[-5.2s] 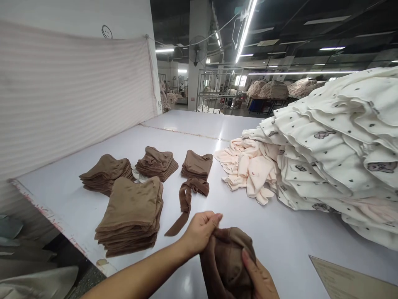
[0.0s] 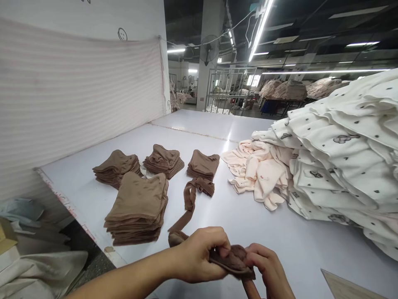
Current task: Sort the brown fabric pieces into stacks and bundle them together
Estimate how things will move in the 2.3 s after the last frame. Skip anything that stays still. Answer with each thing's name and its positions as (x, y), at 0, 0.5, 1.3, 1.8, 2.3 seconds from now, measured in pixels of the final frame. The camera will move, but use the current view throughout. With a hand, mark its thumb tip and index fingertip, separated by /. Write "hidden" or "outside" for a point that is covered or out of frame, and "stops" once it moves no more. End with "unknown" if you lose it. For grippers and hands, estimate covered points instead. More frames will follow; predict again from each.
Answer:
brown fabric piece: (231, 259) (228, 265) (230, 250) (240, 194) (232, 241)
left hand: (227, 274)/(222, 257) (234, 253)/(229, 262) (228, 192)/(231, 194) (218, 155)/(216, 155) (211, 173)/(216, 175)

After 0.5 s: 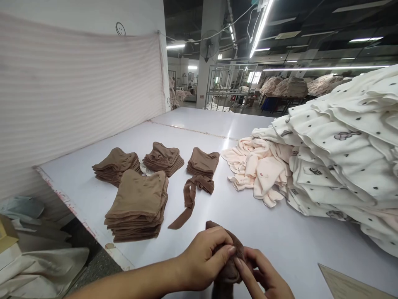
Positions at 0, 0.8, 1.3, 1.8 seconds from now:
brown fabric piece: (228, 262) (231, 247) (241, 191) (233, 238)
left hand: (234, 250)/(229, 258) (229, 189)/(232, 191) (219, 152)/(217, 152) (212, 170)/(217, 172)

